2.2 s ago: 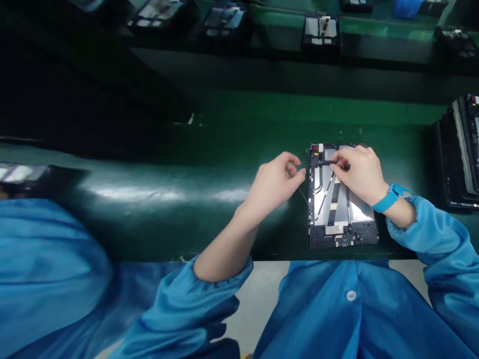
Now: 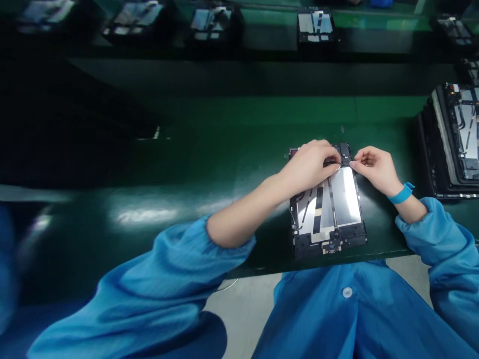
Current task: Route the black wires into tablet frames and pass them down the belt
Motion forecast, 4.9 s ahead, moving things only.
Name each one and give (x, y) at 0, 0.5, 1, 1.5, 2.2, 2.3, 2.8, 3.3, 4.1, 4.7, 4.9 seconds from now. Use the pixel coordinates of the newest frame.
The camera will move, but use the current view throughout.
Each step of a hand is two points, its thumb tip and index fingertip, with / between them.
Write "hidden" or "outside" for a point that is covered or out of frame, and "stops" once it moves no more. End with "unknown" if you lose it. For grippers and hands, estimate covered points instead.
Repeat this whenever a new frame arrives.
left hand: (336, 165)/(337, 167) (337, 163)/(339, 167) (340, 158)/(338, 162) (338, 159)/(340, 163) (340, 158)/(343, 163) (340, 158)/(343, 161) (282, 204)/(288, 206) (298, 215)/(287, 178) (300, 206)/(287, 184) stops
right hand: (348, 164)/(355, 161) (346, 165)/(358, 160) (342, 161)/(348, 154) (342, 164)/(349, 155) (344, 164)/(352, 154) (346, 164)/(351, 154) (313, 176)/(315, 167) (310, 203)/(305, 208) (296, 183)/(294, 191) stops

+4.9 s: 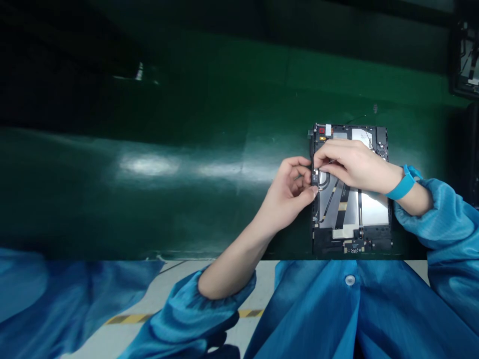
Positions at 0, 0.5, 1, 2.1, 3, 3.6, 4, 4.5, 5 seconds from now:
open tablet frame: (351, 189) (352, 190) (350, 191) (351, 189) (192, 151) stops
open tablet frame: (467, 58) (467, 58) (467, 58) (467, 58) (425, 54) (421, 45) (371, 84) (348, 191) (350, 194)
left hand: (321, 191)/(308, 166) (319, 188)/(309, 166) (314, 180)/(307, 163) (323, 147)/(313, 144) unknown
right hand: (322, 165)/(317, 173) (323, 154)/(317, 160) (322, 153)/(313, 157) (375, 165)/(385, 136) (425, 81)/(440, 73) (420, 60)/(431, 63) (386, 98)/(396, 104) (374, 208)/(382, 195) (325, 123)/(329, 129)

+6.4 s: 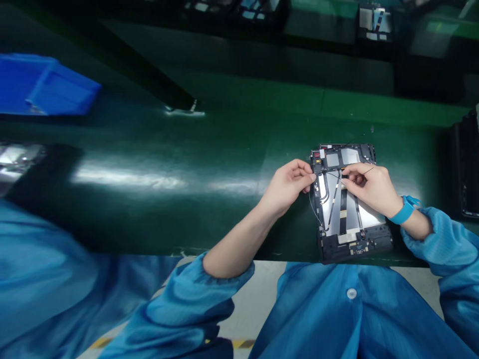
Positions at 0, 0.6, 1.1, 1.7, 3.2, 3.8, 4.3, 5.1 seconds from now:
left hand: (319, 179)/(310, 174) (315, 168)/(314, 174) (331, 180)/(326, 181) (334, 184)/(331, 180) (362, 163)/(363, 164) (354, 160)/(356, 164) (356, 159)/(356, 163) (305, 178)/(312, 172)
right hand: (345, 179)/(339, 177) (348, 179)/(343, 176) (359, 167)/(350, 165) (364, 167)/(372, 162) (364, 158)/(376, 154) (360, 164)/(367, 153) (360, 164)/(367, 154) (377, 148)/(383, 145)

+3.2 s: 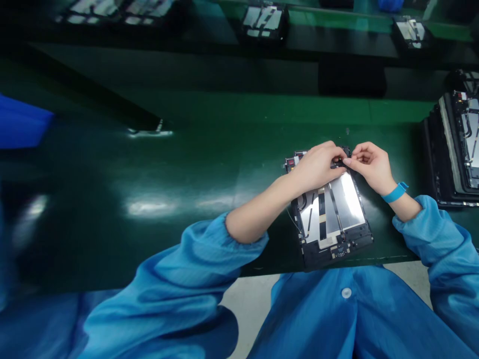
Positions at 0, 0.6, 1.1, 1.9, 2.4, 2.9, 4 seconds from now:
left hand: (341, 165)/(342, 166) (333, 163)/(335, 167) (334, 162)/(335, 166) (283, 188)/(290, 180) (278, 217)/(282, 197) (306, 222)/(294, 191) (301, 211)/(289, 190)
right hand: (339, 161)/(353, 155) (338, 167)/(345, 156) (337, 167)/(345, 156) (352, 149)/(359, 146) (306, 220)/(303, 228) (301, 201)/(301, 208) (297, 182)/(295, 190)

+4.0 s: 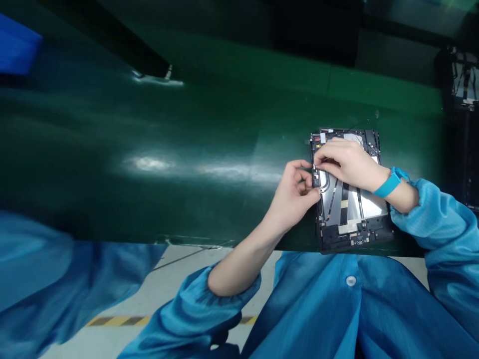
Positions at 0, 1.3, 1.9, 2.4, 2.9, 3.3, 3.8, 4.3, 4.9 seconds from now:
open tablet frame: (351, 189) (350, 190) (351, 189) (310, 157) (199, 155) stops
open tablet frame: (464, 80) (464, 80) (464, 80) (464, 80) (420, 74) (412, 56) (346, 151) (346, 187) (348, 186)
left hand: (320, 193)/(309, 169) (322, 161)/(305, 151) (322, 159)/(311, 154) (298, 138)/(282, 110) unknown
right hand: (319, 163)/(316, 170) (327, 151)/(319, 151) (365, 156)/(367, 137) (348, 143)/(360, 105) (442, 98)/(446, 98) (437, 74)/(428, 82) (377, 181)/(373, 173) (363, 159)/(365, 156) (329, 121)/(327, 122)

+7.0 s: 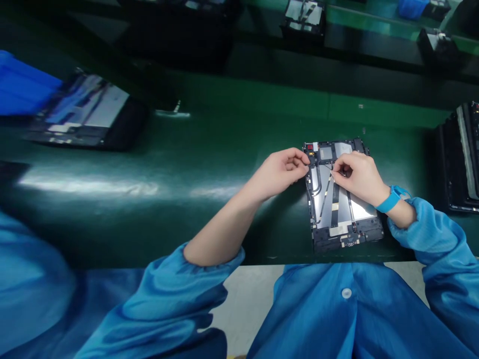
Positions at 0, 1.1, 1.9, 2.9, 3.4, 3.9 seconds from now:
right hand: (335, 173)/(334, 177) (338, 173)/(333, 175) (339, 161)/(334, 163) (340, 174)/(334, 176) stops

